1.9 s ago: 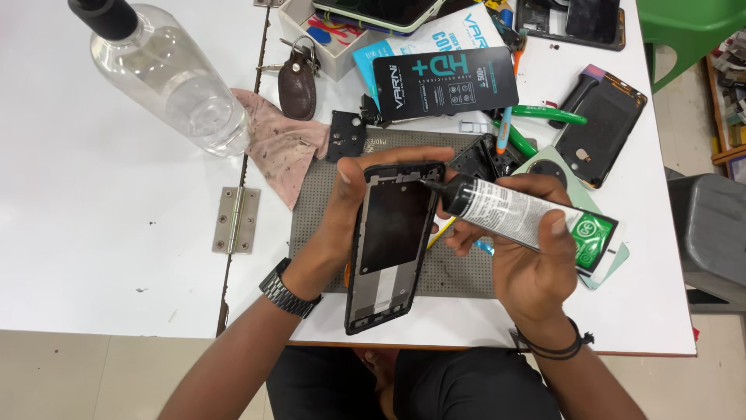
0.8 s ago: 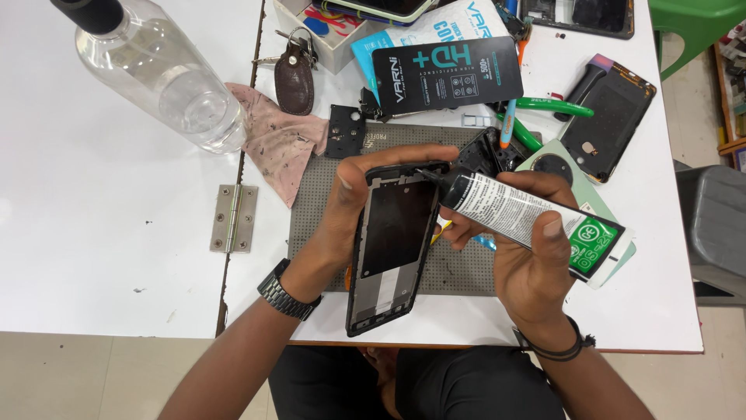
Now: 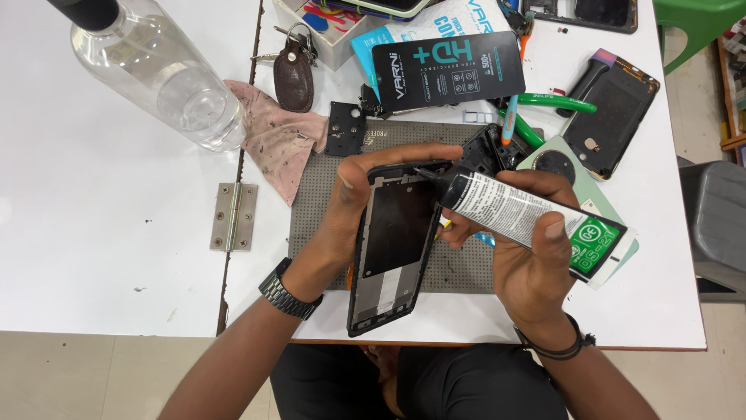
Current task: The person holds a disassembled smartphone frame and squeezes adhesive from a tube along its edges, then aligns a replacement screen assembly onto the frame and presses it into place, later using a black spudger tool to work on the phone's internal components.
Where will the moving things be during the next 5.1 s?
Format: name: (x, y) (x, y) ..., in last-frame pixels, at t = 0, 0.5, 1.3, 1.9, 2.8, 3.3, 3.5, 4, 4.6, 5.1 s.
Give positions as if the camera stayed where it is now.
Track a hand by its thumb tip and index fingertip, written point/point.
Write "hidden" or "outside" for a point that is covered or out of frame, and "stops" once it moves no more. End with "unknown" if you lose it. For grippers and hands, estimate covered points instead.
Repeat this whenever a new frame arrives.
adhesive tube with green and white label: (528, 218) (528, 218) (523, 222) (531, 221) (536, 222) (539, 222) (538, 224) (544, 226) (540, 227) (548, 227)
left hand: (345, 174)/(450, 156) (346, 174)/(451, 157) (350, 176)/(453, 162) (341, 172)/(455, 161) (333, 169)/(451, 158) (330, 171)/(449, 158) (330, 171)/(449, 158) (329, 174)/(450, 157) stops
right hand: (557, 221)/(507, 178) (558, 221)/(507, 178) (555, 228)/(500, 183) (566, 221)/(510, 181) (571, 219)/(517, 179) (571, 222)/(519, 183) (571, 225)/(519, 185) (576, 226)/(523, 185) (572, 229)/(524, 191) (582, 227)/(534, 192)

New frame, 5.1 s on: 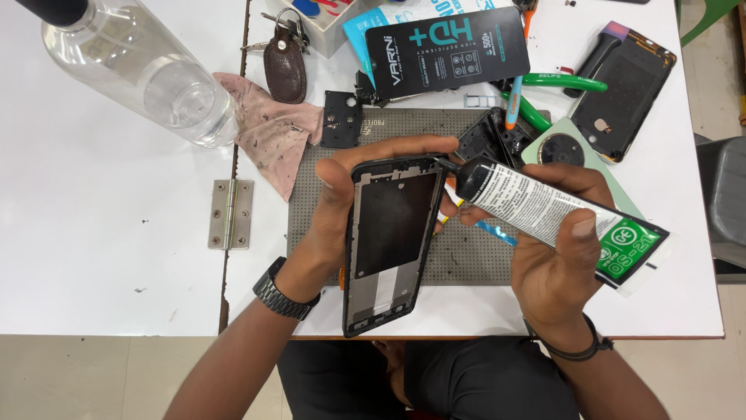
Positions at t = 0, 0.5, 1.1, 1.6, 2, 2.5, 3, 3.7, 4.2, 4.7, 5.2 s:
black smartphone frame: (389, 241) (389, 240) (354, 234) (337, 238) (339, 233) (354, 227) (365, 248) stops
adhesive tube with green and white label: (556, 216) (577, 197) (544, 151) (562, 137) (563, 137) (568, 132) (531, 138) (278, 91) (246, 238) (323, 189) (344, 134)
left hand: (321, 173)/(448, 147) (307, 159)/(444, 136) (259, 139)/(375, 114) (212, 170)/(323, 131) (237, 133)/(321, 132) (262, 143)/(303, 147) (288, 139)/(279, 133) (237, 54)/(275, 33) (222, 225)/(249, 205) (363, 186)/(336, 162) (423, 124)/(380, 112)
right hand: (592, 216)/(541, 179) (644, 191)/(555, 173) (591, 123)/(540, 159) (613, 116)/(547, 151) (622, 113)/(554, 148) (622, 115)/(564, 143) (584, 116)/(516, 138) (468, 149)/(445, 154) (432, 143)/(428, 134) (442, 108)/(437, 98) (462, 107)/(443, 94)

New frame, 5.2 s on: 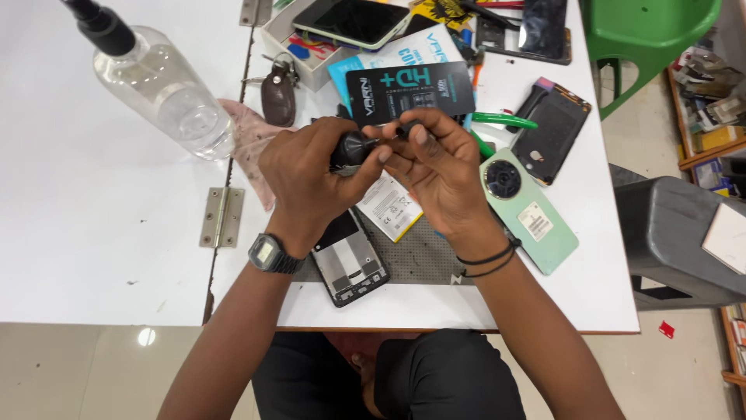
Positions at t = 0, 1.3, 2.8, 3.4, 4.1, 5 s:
adhesive tube with green and white label: (324, 152) (320, 162) (304, 169) (306, 166) (319, 172) (564, 138)
small black tube cap: (409, 131) (388, 153) (368, 176) (371, 169) (379, 187) (575, 172)
left hand: (390, 146)/(355, 135) (366, 158)/(343, 154) (347, 174)/(346, 166) (353, 148)/(339, 156) (368, 169)/(356, 111) (347, 121)/(318, 109)
right hand: (421, 133)/(406, 123) (388, 158)/(387, 142) (366, 183)/(378, 176) (364, 177)/(376, 171) (341, 200)/(358, 151) (556, 175)/(581, 144)

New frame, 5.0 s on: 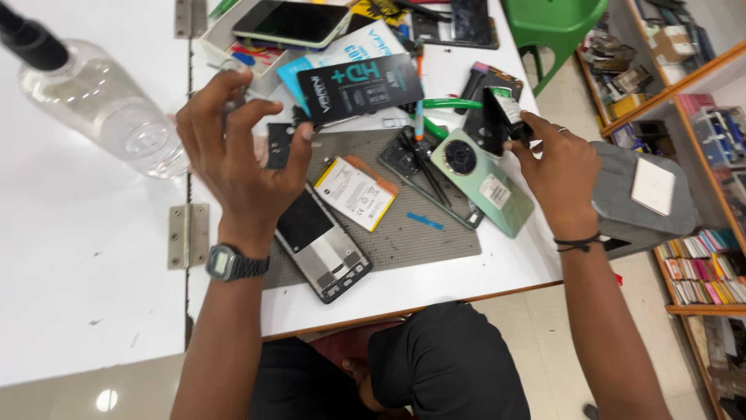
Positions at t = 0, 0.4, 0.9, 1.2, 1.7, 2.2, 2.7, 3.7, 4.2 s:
black smartphone frame: (316, 239) (316, 239) (316, 239) (305, 233) (329, 146) (278, 137) (255, 139) (281, 140) (270, 129)
small black tube cap: (523, 141) (500, 144) (500, 144) (500, 144) (500, 144) (500, 144) (500, 144) hidden hidden
replacement screen with black HD+ film: (361, 90) (361, 90) (361, 90) (361, 90) (361, 90) (361, 90) (359, 88) (402, 38) (409, 19)
left hand: (306, 119)/(275, 110) (292, 106)/(272, 106) (228, 87)/(223, 93) (224, 84)/(220, 92) (236, 91)/(238, 39) (253, 101)/(290, 64) (198, 116)/(258, 35) (260, 118)/(285, 49) (254, 119)/(262, 51)
right hand: (507, 148)/(523, 116) (507, 142)/(516, 111) (306, 270)/(319, 172) (304, 266)/(317, 171) (330, 184)/(372, 85) (299, 156)/(328, 71) (366, 122)/(338, 42) (401, 76)/(389, 18) (418, 76)/(401, 17)

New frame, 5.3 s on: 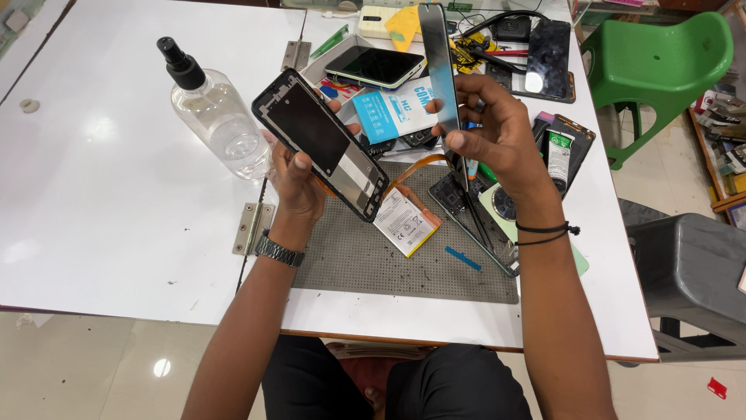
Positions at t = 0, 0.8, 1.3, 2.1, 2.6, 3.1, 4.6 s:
black smartphone frame: (322, 145) (342, 156) (317, 144) (307, 138) (306, 135) (328, 141) (344, 147)
replacement screen with black HD+ film: (443, 87) (465, 84) (452, 89) (442, 92) (441, 96) (407, 118) (364, 142)
left hand: (306, 144)/(320, 76) (334, 159)/(352, 91) (292, 137)/(312, 73) (283, 123)/(295, 67) (288, 121)/(295, 66) (323, 147)/(324, 84) (360, 155)/(341, 99)
right hand: (450, 138)/(445, 84) (465, 126)/(463, 71) (453, 132)/(451, 81) (442, 140)/(444, 86) (441, 143)/(441, 91) (412, 166)/(412, 108) (372, 197)/(380, 136)

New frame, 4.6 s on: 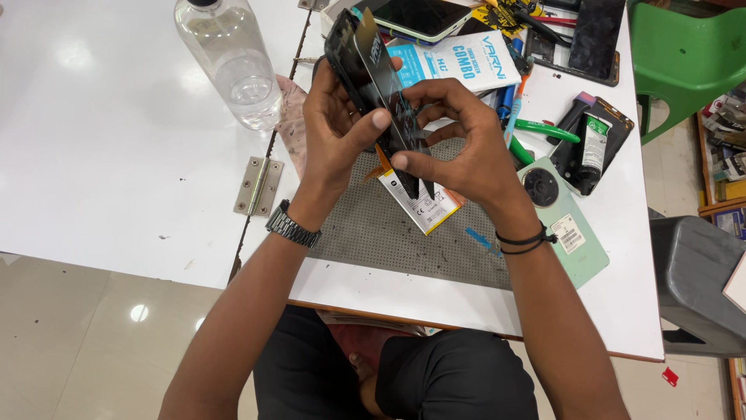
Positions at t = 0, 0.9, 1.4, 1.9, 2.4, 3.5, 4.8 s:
black smartphone frame: (368, 105) (362, 114) (363, 106) (367, 99) (375, 104) (339, 99) (359, 123)
replacement screen with black HD+ film: (394, 100) (385, 103) (380, 85) (384, 82) (383, 79) (340, 61) (368, 86)
left hand: (388, 115)/(369, 47) (385, 117)/(368, 62) (384, 112)/(360, 58) (394, 112)/(360, 58) (403, 123)/(367, 61) (359, 90)/(314, 45) (377, 122)/(354, 65)
right hand: (394, 166)/(408, 97) (393, 167)/(404, 102) (393, 146)/(405, 94) (392, 137)/(405, 91) (394, 135)/(406, 83) (410, 118)/(425, 100) (414, 165)/(414, 109)

